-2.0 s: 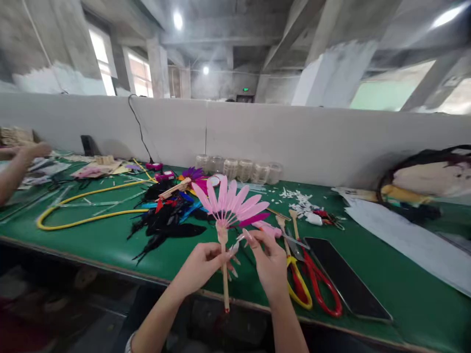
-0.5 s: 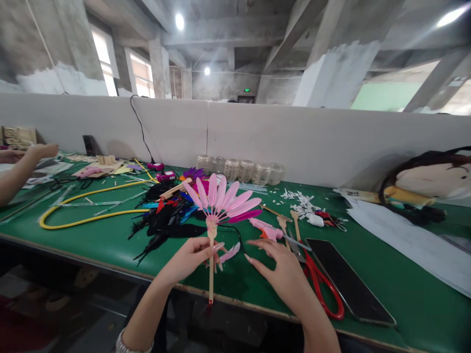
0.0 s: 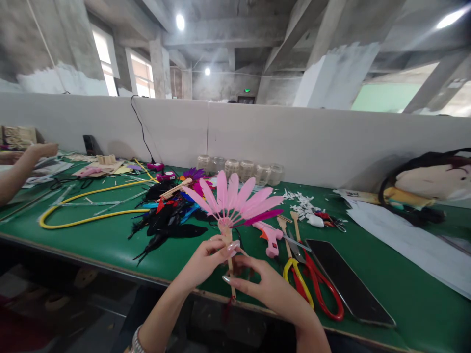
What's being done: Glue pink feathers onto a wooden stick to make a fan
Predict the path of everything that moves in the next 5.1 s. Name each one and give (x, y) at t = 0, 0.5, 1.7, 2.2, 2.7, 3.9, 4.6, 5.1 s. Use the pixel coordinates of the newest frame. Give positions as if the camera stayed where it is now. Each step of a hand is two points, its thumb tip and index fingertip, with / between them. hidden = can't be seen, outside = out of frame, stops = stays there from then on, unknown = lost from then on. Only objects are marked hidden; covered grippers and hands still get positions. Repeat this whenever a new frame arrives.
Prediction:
pink feather fan with wooden handle: (225, 222) (248, 212) (228, 219) (232, 221) (225, 218) (222, 212) (225, 215) (225, 215)
single pink feather: (228, 255) (228, 255) (206, 236) stops
pink hot glue gun: (269, 232) (269, 232) (269, 232) (271, 234) (283, 221) (271, 234) (265, 242) (264, 242)
left hand: (235, 246)/(242, 252) (224, 267)/(222, 253) (234, 249)/(239, 253) (237, 250)/(241, 255) (232, 245)/(237, 248) (227, 243)/(232, 242) (228, 245)/(232, 243) (229, 246)/(234, 245)
right hand: (233, 276)/(225, 263) (244, 251)/(245, 267) (266, 245)/(270, 254) (262, 232)/(272, 245) (280, 220)/(280, 234) (255, 237)/(255, 235) (260, 242)/(265, 249) (263, 240)/(271, 251)

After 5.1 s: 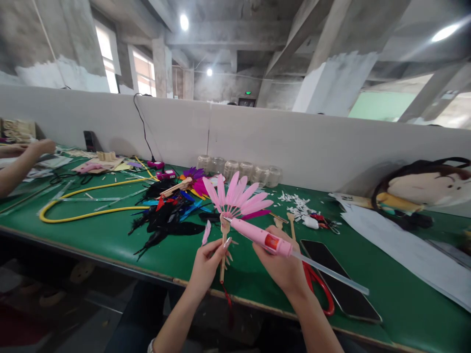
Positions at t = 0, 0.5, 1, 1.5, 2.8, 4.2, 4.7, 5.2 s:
pink feather fan with wooden handle: (225, 214) (226, 214) (225, 215) (226, 214) (225, 214) (223, 215) (217, 212) (197, 211)
pink hot glue gun: (263, 238) (262, 239) (261, 239) (261, 239) (261, 239) (264, 234) (256, 229) (266, 222)
left hand: (228, 244)/(232, 243) (228, 244)/(232, 244) (228, 244)/(232, 243) (228, 244)/(233, 244) (228, 243)/(232, 244) (227, 245)/(230, 240) (222, 242)/(225, 236) (209, 233)/(212, 230)
right hand: (261, 238)/(268, 248) (260, 236)/(269, 249) (260, 237)/(269, 248) (261, 237)/(269, 248) (262, 237)/(269, 248) (257, 238)/(259, 239) (251, 236)/(253, 237) (257, 232)/(261, 229)

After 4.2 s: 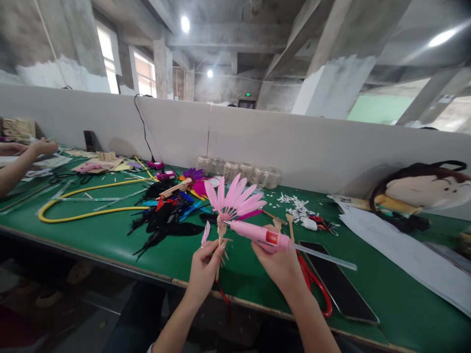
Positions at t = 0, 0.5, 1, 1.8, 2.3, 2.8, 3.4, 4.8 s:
pink feather fan with wooden handle: (222, 216) (216, 213) (196, 211) (207, 213) (228, 209) (247, 197) (250, 196) (249, 192)
single pink feather: (205, 234) (205, 234) (205, 234) (205, 234) (205, 234) (205, 234) (218, 229) (237, 239)
pink hot glue gun: (262, 235) (254, 230) (264, 223) (254, 227) (269, 233) stops
left hand: (226, 246)/(229, 241) (221, 242)/(224, 237) (208, 234)/(211, 231) (217, 239)/(222, 239) (224, 244)/(229, 236) (204, 248)/(197, 250) (207, 247)/(208, 264) (231, 259)/(225, 276)
right hand: (256, 239)/(257, 240) (249, 237)/(252, 238) (256, 233)/(260, 230) (250, 227)/(250, 227) (229, 253)/(228, 265) (238, 235)/(236, 248) (238, 233)/(237, 239) (229, 240)/(233, 233)

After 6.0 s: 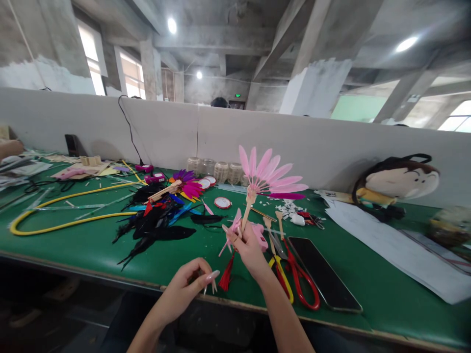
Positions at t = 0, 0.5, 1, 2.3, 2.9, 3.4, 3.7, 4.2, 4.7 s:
pink feather fan with wooden handle: (252, 189) (247, 190) (248, 191) (226, 194) (221, 196) (217, 198) (215, 199) stops
single pink feather: (234, 227) (232, 229) (232, 228) (223, 237) (191, 233) (170, 209) (167, 193) (172, 192) (172, 194)
left hand: (214, 272)/(210, 283) (223, 311)/(220, 288) (226, 325)/(233, 308) (225, 262)/(222, 275) (210, 243)/(209, 261) (194, 213)/(185, 233) (195, 195)/(193, 213) (200, 191)/(197, 210) (199, 193)/(198, 210)
right hand: (227, 229)/(234, 233) (226, 231)/(233, 234) (226, 230)/(234, 234) (214, 245)/(223, 242) (214, 243)/(223, 246) (223, 235)/(221, 252) (222, 237)/(221, 253) stops

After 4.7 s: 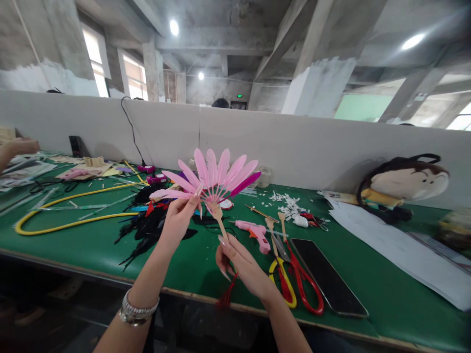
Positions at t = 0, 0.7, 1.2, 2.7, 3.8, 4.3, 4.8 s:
pink feather fan with wooden handle: (214, 202) (215, 202) (213, 202) (208, 206) stops
single pink feather: (173, 195) (174, 197) (173, 196) (171, 199) (168, 204) (168, 206) (176, 203)
left hand: (200, 194)/(199, 211) (200, 197)/(197, 215) (200, 196)/(197, 216) (199, 200)/(195, 218) (197, 197)/(200, 193) (194, 196)/(201, 192) (155, 184)/(187, 175)

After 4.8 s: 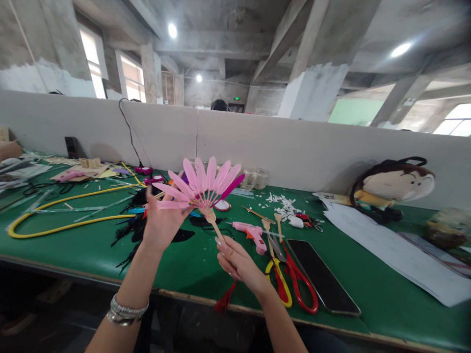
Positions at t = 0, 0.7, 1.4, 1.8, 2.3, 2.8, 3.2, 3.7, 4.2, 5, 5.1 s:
pink feather fan with wooden handle: (206, 207) (213, 200) (186, 214) (182, 212) (200, 219) (190, 209) (184, 209) (185, 210) (186, 214) (190, 213) (191, 213)
single pink feather: (174, 205) (181, 194) (153, 228) (154, 213) (175, 209) (157, 205) (151, 206) (153, 199) (158, 200) (164, 197) (164, 198)
left hand: (152, 186)/(184, 177) (99, 218)/(121, 197) (212, 236)/(215, 234) (197, 239)/(200, 238) (209, 249)/(209, 254) (223, 245)/(212, 236) (222, 243)/(204, 236) (212, 245)/(195, 245) (202, 245)/(192, 252) (203, 245)/(197, 251) (203, 245)/(196, 250)
right hand: (220, 242)/(220, 252) (222, 237)/(222, 249) (211, 252)/(208, 254) (238, 232)/(237, 242) (247, 220)/(233, 235) (237, 227)/(218, 236) (232, 230)/(213, 243) (245, 219)/(228, 234) (260, 229)/(264, 232) (254, 231)/(259, 237) (254, 231)/(260, 236)

